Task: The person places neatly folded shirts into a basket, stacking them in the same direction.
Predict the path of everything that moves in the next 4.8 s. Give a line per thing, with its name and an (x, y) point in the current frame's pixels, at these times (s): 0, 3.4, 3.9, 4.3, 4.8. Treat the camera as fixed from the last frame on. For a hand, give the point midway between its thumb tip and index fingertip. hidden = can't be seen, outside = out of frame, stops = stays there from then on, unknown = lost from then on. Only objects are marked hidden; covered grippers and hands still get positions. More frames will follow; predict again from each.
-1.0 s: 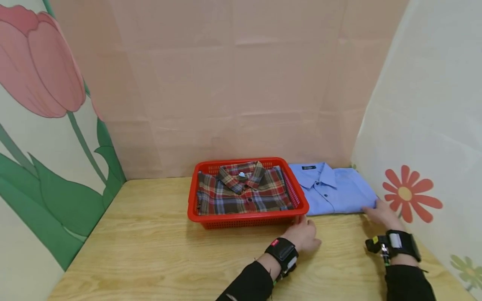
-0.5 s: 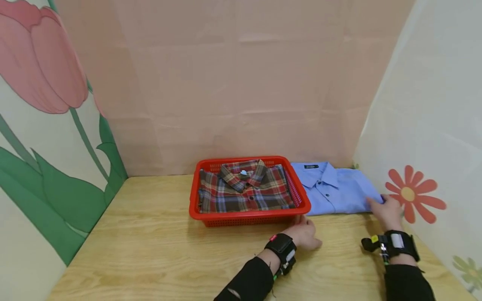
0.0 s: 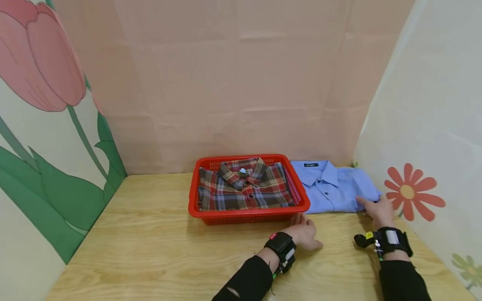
folded light blue collared shirt: (334, 187) (358, 201) (353, 195) (342, 191) (330, 184)
left hand: (331, 233) (355, 200) (342, 188) (331, 182) (312, 177)

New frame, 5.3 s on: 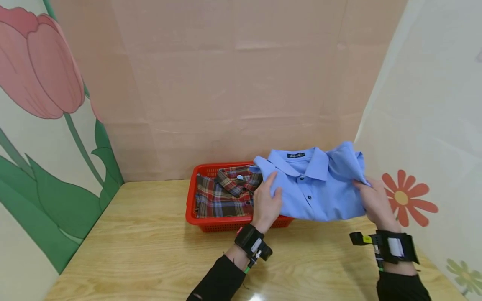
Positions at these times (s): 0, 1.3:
folded light blue collared shirt: (313, 185) (306, 176)
left hand: (290, 179) (280, 178)

